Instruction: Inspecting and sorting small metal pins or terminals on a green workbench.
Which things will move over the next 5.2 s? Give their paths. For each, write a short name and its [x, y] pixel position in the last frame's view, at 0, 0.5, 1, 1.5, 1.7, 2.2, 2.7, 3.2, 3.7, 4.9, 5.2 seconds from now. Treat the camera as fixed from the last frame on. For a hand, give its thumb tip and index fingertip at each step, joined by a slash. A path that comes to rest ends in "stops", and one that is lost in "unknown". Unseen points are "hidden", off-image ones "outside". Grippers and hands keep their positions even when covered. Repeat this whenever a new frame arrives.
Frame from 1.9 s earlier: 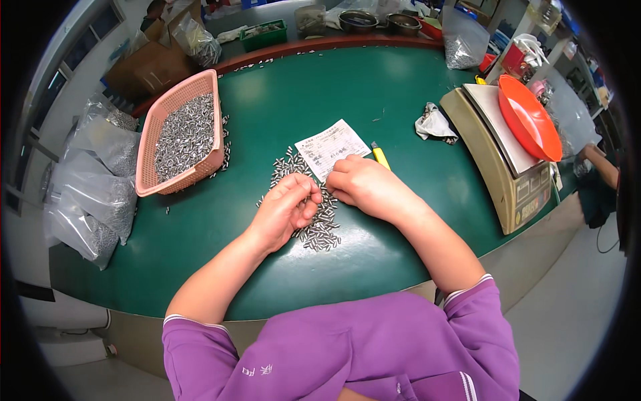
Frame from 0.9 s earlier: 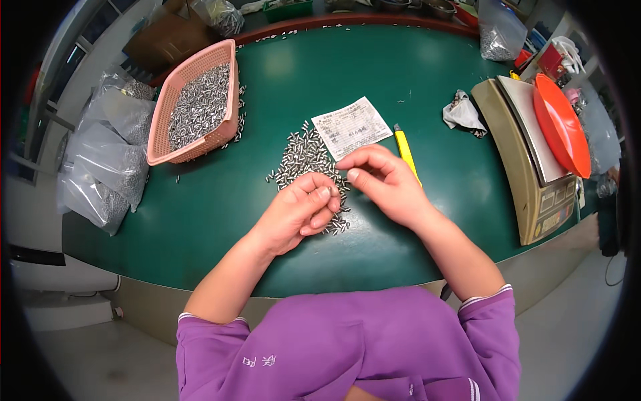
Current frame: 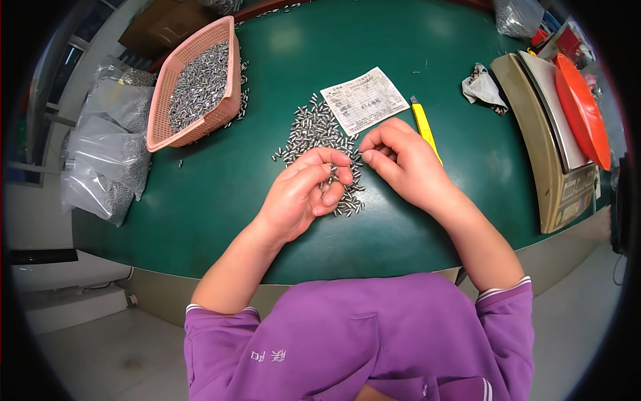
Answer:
left hand: [326, 167]/[344, 159] [326, 163]/[341, 157] [314, 147]/[348, 149] [310, 148]/[354, 147] [312, 151]/[354, 147] [309, 150]/[354, 148] [311, 148]/[356, 147] [312, 148]/[357, 147] [307, 146]/[350, 143] [302, 144]/[348, 142] [301, 144]/[348, 142]
right hand: [370, 156]/[371, 149] [364, 151]/[360, 146] [373, 139]/[367, 136] [377, 141]/[368, 126] [377, 142]/[369, 125] [370, 167]/[356, 162] [364, 177]/[348, 168] [363, 177]/[350, 165] [366, 175]/[352, 164] [371, 167]/[355, 157] [362, 180]/[346, 174]

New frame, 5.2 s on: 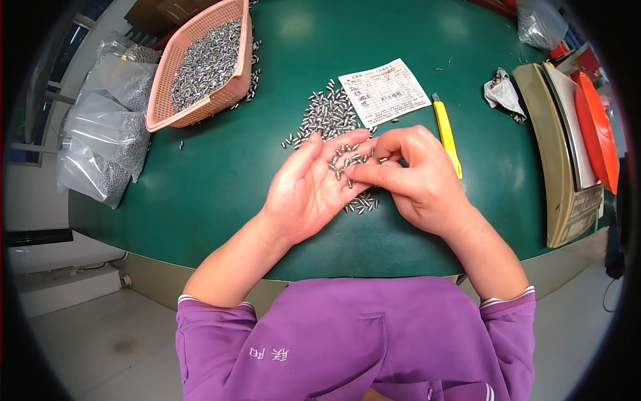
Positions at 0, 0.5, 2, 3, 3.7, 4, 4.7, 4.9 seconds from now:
handful of small metal pins: [348, 163] [350, 166] [353, 184] [347, 184] [348, 183] [347, 180] [348, 190] [350, 196]
left hand: [317, 132]/[366, 135] [328, 137]/[370, 140] [350, 156]/[366, 165] [350, 158]/[361, 161] [346, 157]/[364, 169] [341, 155]/[362, 164] [354, 163]/[366, 168] [362, 167]/[371, 171]
right hand: [379, 177]/[364, 170] [385, 165]/[369, 143] [386, 168]/[373, 130] [385, 157]/[386, 148] [391, 157]/[386, 148] [390, 164]/[387, 155] [384, 156]/[389, 148] [377, 167]/[379, 158]

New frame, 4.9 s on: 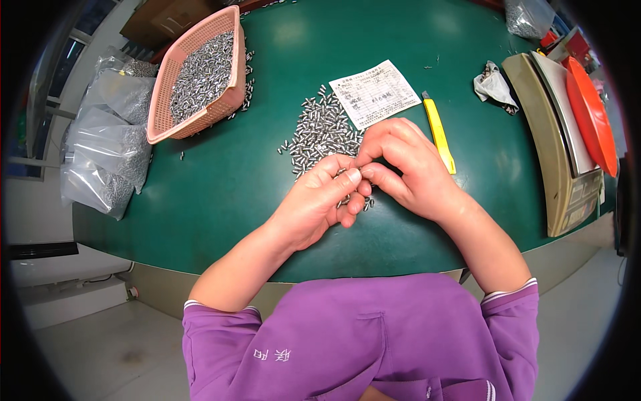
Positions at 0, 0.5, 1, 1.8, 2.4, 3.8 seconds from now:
handful of small metal pins: [345, 196] [344, 190] [343, 188] [343, 190] [338, 180] [333, 171]
left hand: [355, 167]/[364, 171] [347, 165]/[360, 170] [346, 171]/[360, 165] [349, 164]/[360, 167] [333, 152]/[352, 159] [352, 166]/[351, 161]
right hand: [369, 167]/[371, 158] [381, 155]/[373, 146] [384, 156]/[381, 146] [376, 151]/[369, 144] [385, 157]/[380, 148] [365, 165]/[360, 160]

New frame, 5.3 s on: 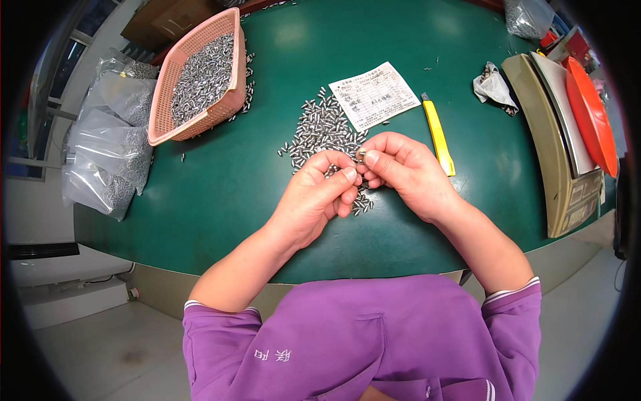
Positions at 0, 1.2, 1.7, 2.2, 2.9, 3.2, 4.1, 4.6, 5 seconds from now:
right hand: [370, 153]/[359, 156] [365, 161]/[355, 161] [367, 169]/[363, 158] [399, 135]/[396, 126] [368, 173]/[365, 162] [382, 147]/[368, 130] [386, 145]/[381, 137] [380, 142]/[383, 136] [378, 147]/[380, 136]

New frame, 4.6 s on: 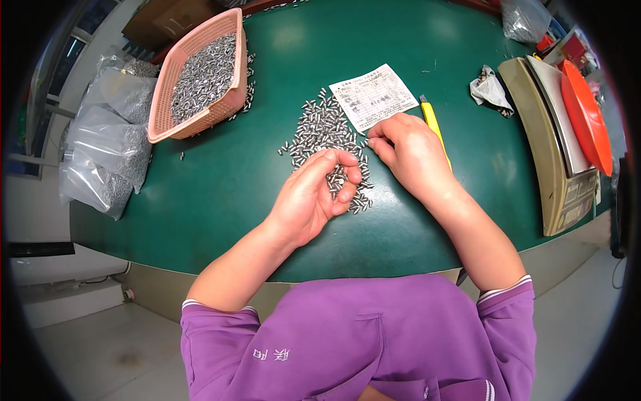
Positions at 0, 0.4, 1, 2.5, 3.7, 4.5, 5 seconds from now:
right hand: [378, 142]/[382, 137] [376, 147]/[379, 137] [370, 145]/[370, 142] [382, 140]/[368, 129] [379, 153]/[372, 145] [385, 155]/[382, 148] [389, 158]/[386, 152]

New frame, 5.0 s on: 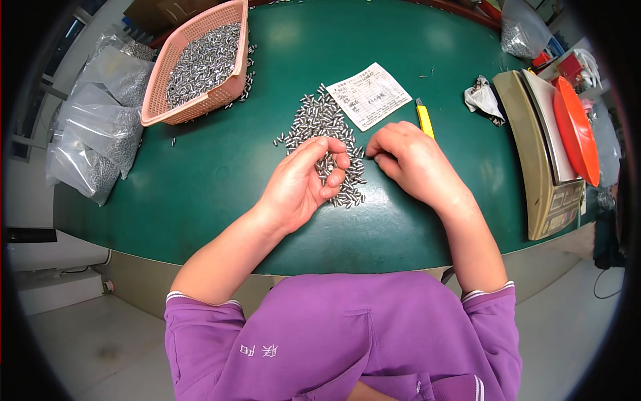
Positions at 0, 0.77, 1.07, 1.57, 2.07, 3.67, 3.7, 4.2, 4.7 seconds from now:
handful of small metal pins: [325, 165] [326, 167] [325, 166] [332, 179] [335, 183] [322, 164] stops
left hand: [322, 140]/[338, 147] [323, 141]/[339, 147] [323, 141]/[339, 147] [344, 154]/[348, 157] [346, 154]/[351, 160] [316, 137]/[333, 148] stops
right hand: [383, 156]/[381, 150] [381, 163]/[381, 154] [380, 166]/[381, 158] [366, 148]/[358, 153] [357, 161]/[354, 158] [375, 146]/[368, 133] [374, 148]/[366, 136] [374, 153]/[366, 143] [375, 150]/[372, 143]

